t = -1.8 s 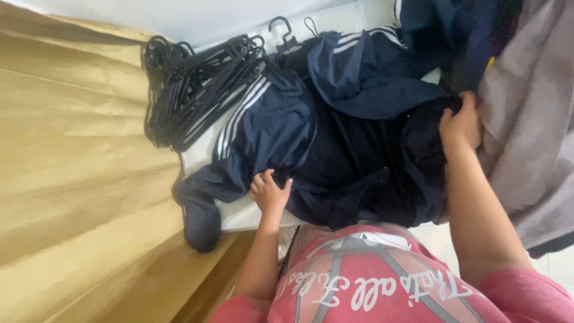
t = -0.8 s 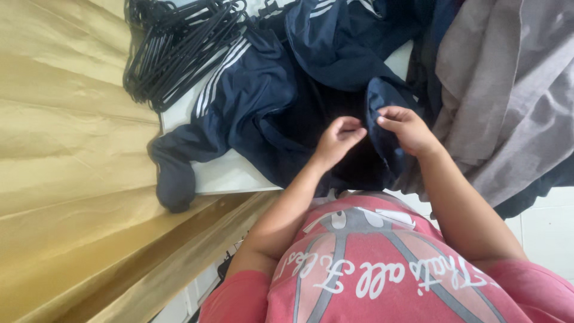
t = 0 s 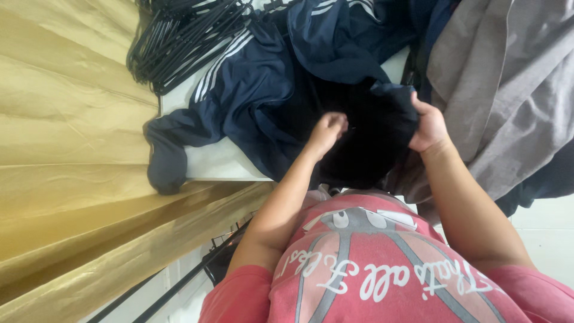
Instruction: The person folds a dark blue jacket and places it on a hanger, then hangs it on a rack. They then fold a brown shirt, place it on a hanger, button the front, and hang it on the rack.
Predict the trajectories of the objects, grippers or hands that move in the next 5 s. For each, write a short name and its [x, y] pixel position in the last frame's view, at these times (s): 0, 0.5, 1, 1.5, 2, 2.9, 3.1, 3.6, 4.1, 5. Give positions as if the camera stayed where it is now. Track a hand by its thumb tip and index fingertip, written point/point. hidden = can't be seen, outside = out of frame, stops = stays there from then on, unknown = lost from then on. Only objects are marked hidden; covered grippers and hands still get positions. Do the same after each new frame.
navy jacket with white stripes: [309, 90] [312, 94] [311, 91] [316, 97] [315, 97] [321, 90] [322, 89] [320, 94] [350, 123] [350, 135]
left hand: [343, 118]/[345, 116] [334, 153]/[331, 144] [329, 159]/[321, 148] [315, 158]/[308, 150] [304, 166]/[308, 163] [320, 185]/[321, 177] [322, 183]/[321, 179] [320, 193]/[317, 184] [360, 208]/[352, 197] [382, 212]/[372, 201]
right hand: [414, 94]/[392, 95] [425, 97]/[420, 97] [394, 113]/[396, 109] [382, 114]/[379, 104] [372, 159]/[380, 155] [371, 145]/[370, 144] [367, 149]/[366, 145] [380, 148]/[378, 149] [390, 213]/[388, 206] [392, 215]/[393, 204]

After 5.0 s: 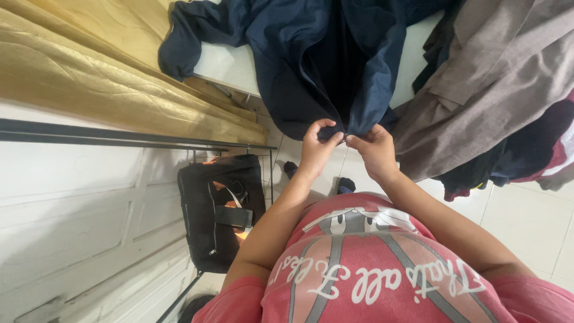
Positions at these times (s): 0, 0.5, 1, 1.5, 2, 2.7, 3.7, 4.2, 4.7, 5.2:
navy jacket with white stripes: [327, 43] [330, 44] [326, 44] [320, 44] [316, 47] [316, 52] [315, 50] [314, 31] [310, 32] [309, 26]
left hand: [341, 134]/[334, 123] [338, 140]/[335, 132] [331, 135]/[326, 128] [332, 141]/[327, 131] [323, 139]/[317, 134] [339, 158]/[332, 149] [319, 177]/[317, 169] [329, 93]/[321, 96] [324, 112]/[315, 114] [322, 112]/[314, 113]
right hand: [350, 138]/[353, 128] [348, 140]/[348, 137] [339, 140]/[352, 141] [334, 134]/[337, 130] [328, 131]/[327, 121] [337, 107]/[336, 103] [333, 71]/[331, 67] [325, 74]/[324, 70] [325, 47]/[325, 42] [324, 5]/outside

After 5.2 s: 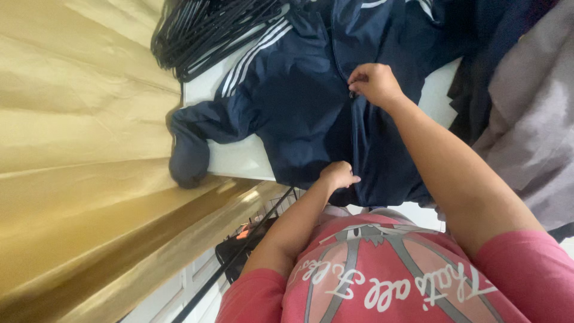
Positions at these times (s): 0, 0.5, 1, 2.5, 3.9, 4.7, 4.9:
navy jacket with white stripes: [336, 103] [342, 98] [352, 87] [347, 77] [382, 84] [411, 130] [418, 145]
black hanger with thick hook: hidden outside outside outside outside outside [421, 20]
left hand: [359, 180]/[349, 180] [368, 161]/[352, 156] [348, 121]/[360, 94] [349, 119]/[366, 89] [320, 18]/outside [326, 78]/[326, 64] [338, 102]/[345, 91]
right hand: [353, 88]/[351, 82] [350, 58]/[348, 52] [349, 62]/[347, 57] [369, 2]/outside outside outside [471, 37]/[471, 10]

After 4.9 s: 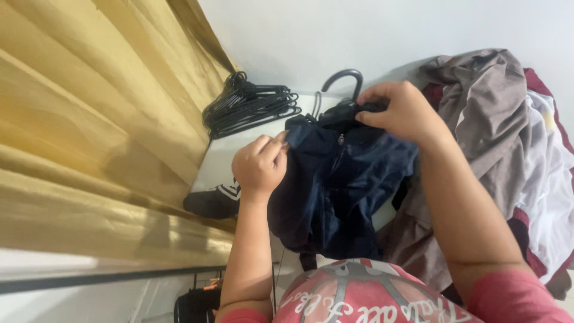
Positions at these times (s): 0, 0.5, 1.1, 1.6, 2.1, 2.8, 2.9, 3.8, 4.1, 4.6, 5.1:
navy jacket with white stripes: [339, 179] [333, 181] [321, 181] [309, 187] [277, 225] [203, 225] [191, 227] [170, 220] [179, 230] [181, 227] [185, 204]
black hanger with thick hook: [345, 108] [307, 111] [285, 130] [267, 131] [220, 159] [64, 172] [44, 179] outside [11, 165] [2, 165] hidden
left hand: [283, 142]/[287, 133] [259, 150]/[258, 139] [247, 160]/[234, 153] [256, 148]/[246, 145] [203, 182]/[187, 172] outside outside outside outside outside [39, 271]/[3, 256]
right hand: [363, 111]/[362, 98] [360, 92]/[353, 77] [356, 121]/[362, 112] [358, 155]/[355, 145] [311, 147]/[308, 139] [211, 164]/[218, 160] [198, 171]/[205, 167] [150, 163]/[153, 156] [152, 173]/[156, 165] [174, 181]/[183, 163] [207, 196]/[210, 154]

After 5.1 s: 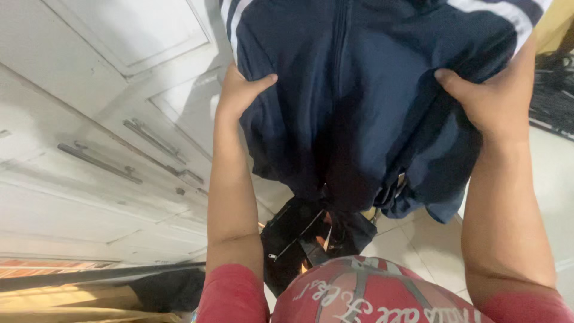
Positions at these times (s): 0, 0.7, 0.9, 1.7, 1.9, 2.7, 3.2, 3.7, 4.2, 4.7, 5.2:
navy jacket with white stripes: [359, 99] [360, 121] [345, 115] [320, 109] [308, 114] [321, 121] [336, 138] [302, 116] stops
left hand: [273, 77]/[256, 55] [259, 124]/[249, 117] [276, 151]/[269, 147] [333, 167]/[333, 163] [323, 163]/[329, 160] [375, 216]/[374, 212] [335, 209]/[342, 201] [347, 203]/[343, 209] [384, 183]/[381, 182] [436, 151]/[434, 149] [450, 127]/[448, 125]
right hand: [443, 77]/[500, 23] [457, 128]/[470, 114] [408, 161]/[411, 147] [416, 180]/[410, 188] [402, 184]/[394, 189] [378, 208]/[374, 206] [399, 198]/[396, 197] [397, 192]/[395, 186] [436, 175]/[433, 170] [489, 169]/[487, 166] [510, 161]/[508, 160]

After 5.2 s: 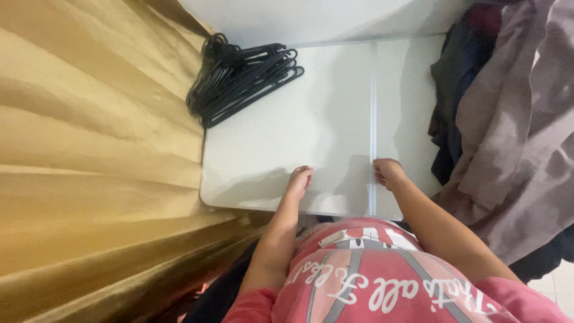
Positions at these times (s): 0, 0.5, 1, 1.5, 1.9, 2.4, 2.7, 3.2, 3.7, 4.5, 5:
brown shirt: [520, 139] [520, 139] [520, 139] [520, 139] [455, 88] [433, 98] [408, 121] [344, 148] [355, 142] [348, 131] [355, 129]
left hand: [314, 168]/[311, 167] [322, 133]/[321, 131] [392, 81]/[390, 78] [483, 50]/[474, 35] [529, 32]/[492, 25] [476, 86]/[483, 73] [404, 128]/[413, 126] [338, 95]/[345, 88] [297, 104]/[293, 78] [325, 155]/[304, 144] [328, 131]/[325, 131]
right hand: [374, 164]/[372, 162] [376, 138]/[377, 135] [439, 92]/[446, 87] [505, 101]/[545, 79] [524, 93]/[528, 86] [537, 76]/[565, 66] [466, 98]/[463, 78] [405, 83]/[392, 81] [446, 84]/[423, 66] [364, 174]/[370, 158] [356, 162]/[365, 168]

